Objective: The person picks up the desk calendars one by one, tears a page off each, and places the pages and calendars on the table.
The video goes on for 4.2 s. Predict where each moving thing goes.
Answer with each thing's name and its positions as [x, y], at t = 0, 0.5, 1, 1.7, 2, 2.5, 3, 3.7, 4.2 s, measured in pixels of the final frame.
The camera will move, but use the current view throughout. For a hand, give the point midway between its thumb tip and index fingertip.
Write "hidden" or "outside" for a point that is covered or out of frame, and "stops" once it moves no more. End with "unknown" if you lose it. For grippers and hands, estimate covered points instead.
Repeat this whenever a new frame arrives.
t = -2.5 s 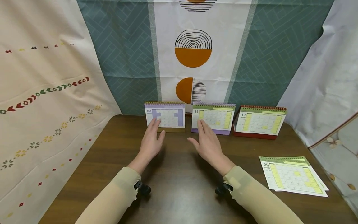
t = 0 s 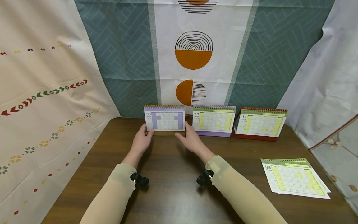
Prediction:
purple desk calendar with tan base: [165, 120] [164, 122] [164, 125] [167, 123] [171, 119] [181, 118] [193, 118] [204, 117] [204, 117]
purple March calendar page: [165, 119] [164, 121] [164, 123] [167, 120] [171, 117] [182, 115] [193, 115] [204, 114] [204, 115]
left hand: [148, 127] [146, 129] [145, 132] [146, 129] [149, 126] [159, 125] [170, 125] [180, 127] [181, 129]
right hand: [179, 127] [179, 131] [180, 132] [184, 131] [190, 130] [201, 130] [212, 131] [224, 129] [225, 128]

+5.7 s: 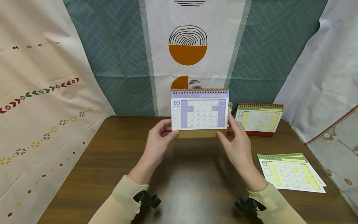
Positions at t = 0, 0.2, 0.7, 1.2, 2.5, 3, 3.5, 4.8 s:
purple desk calendar with tan base: [200, 113] [199, 112] [198, 113] [198, 114] [195, 121] stops
right hand: [222, 124] [221, 123] [221, 123] [221, 122] [197, 124] [191, 121] [190, 119] [193, 114]

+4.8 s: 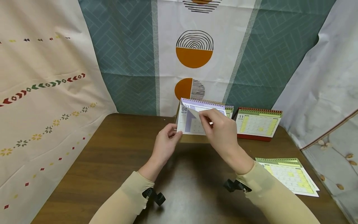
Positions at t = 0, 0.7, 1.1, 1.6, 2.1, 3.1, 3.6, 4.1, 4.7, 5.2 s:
purple desk calendar with tan base: [199, 122] [204, 128] [211, 135] [208, 126] [206, 125] [211, 124] [202, 119] [200, 119] [196, 117] [195, 116]
purple March calendar page: [204, 109] [222, 106] [234, 110] [249, 96] [252, 97] [271, 95] [298, 112] [324, 129] [312, 140] [291, 147]
left hand: [180, 131] [184, 134] [188, 138] [184, 134] [183, 132] [186, 132] [178, 128] [176, 129] [174, 128] [173, 127]
right hand: [199, 115] [228, 93] [236, 88] [263, 72] [269, 75] [297, 78] unknown

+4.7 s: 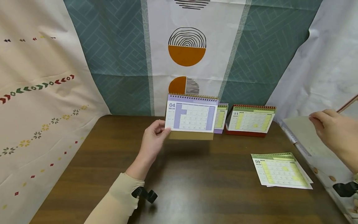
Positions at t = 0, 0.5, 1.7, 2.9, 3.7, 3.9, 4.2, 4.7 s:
purple desk calendar with tan base: [191, 116] [190, 116] [176, 115] [173, 118] [172, 124] [172, 124] [170, 126] [167, 128]
purple March calendar page: [307, 136] [287, 144] [280, 162] [285, 166] stops
left hand: [169, 128] [168, 127] [155, 126] [151, 130] [150, 134] [150, 136] [148, 137] [146, 139]
right hand: [311, 115] [290, 136] [269, 168] [242, 156] [200, 142] [193, 140] [188, 138] [184, 138]

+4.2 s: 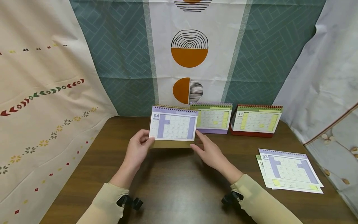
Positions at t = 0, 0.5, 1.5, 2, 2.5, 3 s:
purple desk calendar with tan base: [173, 126] [170, 129] [166, 126] [164, 124] [165, 121] hidden
left hand: [152, 137] [150, 139] [145, 134] [146, 131] [147, 130] unknown
right hand: [191, 138] [187, 138] [181, 136] [180, 132] [181, 129] unknown

